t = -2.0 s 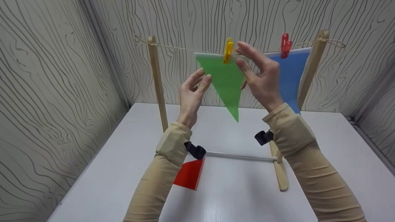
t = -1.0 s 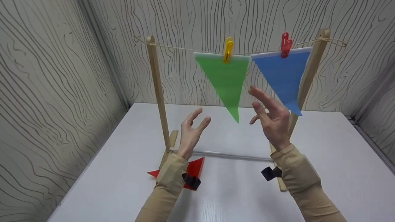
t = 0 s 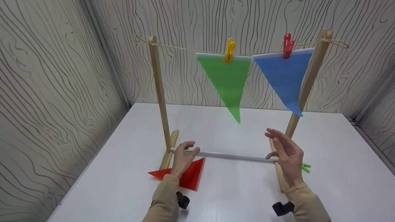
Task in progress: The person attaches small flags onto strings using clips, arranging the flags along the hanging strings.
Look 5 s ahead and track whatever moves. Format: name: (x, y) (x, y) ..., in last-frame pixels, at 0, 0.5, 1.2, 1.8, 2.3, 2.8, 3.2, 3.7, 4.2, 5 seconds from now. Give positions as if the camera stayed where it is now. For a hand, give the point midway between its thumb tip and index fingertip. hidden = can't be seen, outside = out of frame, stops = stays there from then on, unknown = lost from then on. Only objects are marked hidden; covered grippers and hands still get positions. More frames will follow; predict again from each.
left hand: (202, 152) (202, 163) (204, 169) (203, 168) (203, 170) (204, 170) (203, 169) (202, 167) (202, 166) (201, 157)
right hand: (277, 142) (293, 154) (312, 169) (314, 173) (316, 175) (317, 176) (316, 176) (316, 174) (314, 173) (312, 173)

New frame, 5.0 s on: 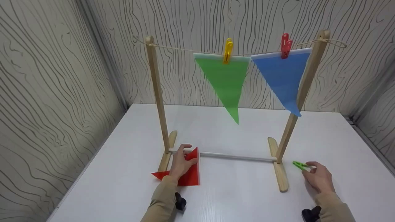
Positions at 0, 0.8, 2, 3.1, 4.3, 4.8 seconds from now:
red triangular flag: (188, 173) (191, 170) (197, 159) (197, 140) (191, 119) (185, 111)
green clothespin: (300, 165) (299, 162) (301, 152) (299, 139) (275, 112) (257, 97)
left hand: (199, 158) (198, 153) (196, 143) (187, 128) (178, 109) (172, 100)
right hand: (310, 172) (308, 169) (313, 155) (311, 145) (287, 116) (271, 102)

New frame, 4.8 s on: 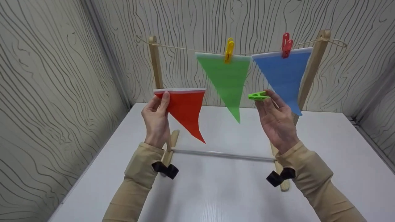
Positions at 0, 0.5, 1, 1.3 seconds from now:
red triangular flag: (187, 109) (182, 95) (175, 89) (177, 87)
green clothespin: (259, 96) (240, 83) (219, 71) (208, 64)
left hand: (174, 99) (167, 92) (162, 84) (159, 79)
right hand: (272, 101) (252, 87) (229, 77) (219, 69)

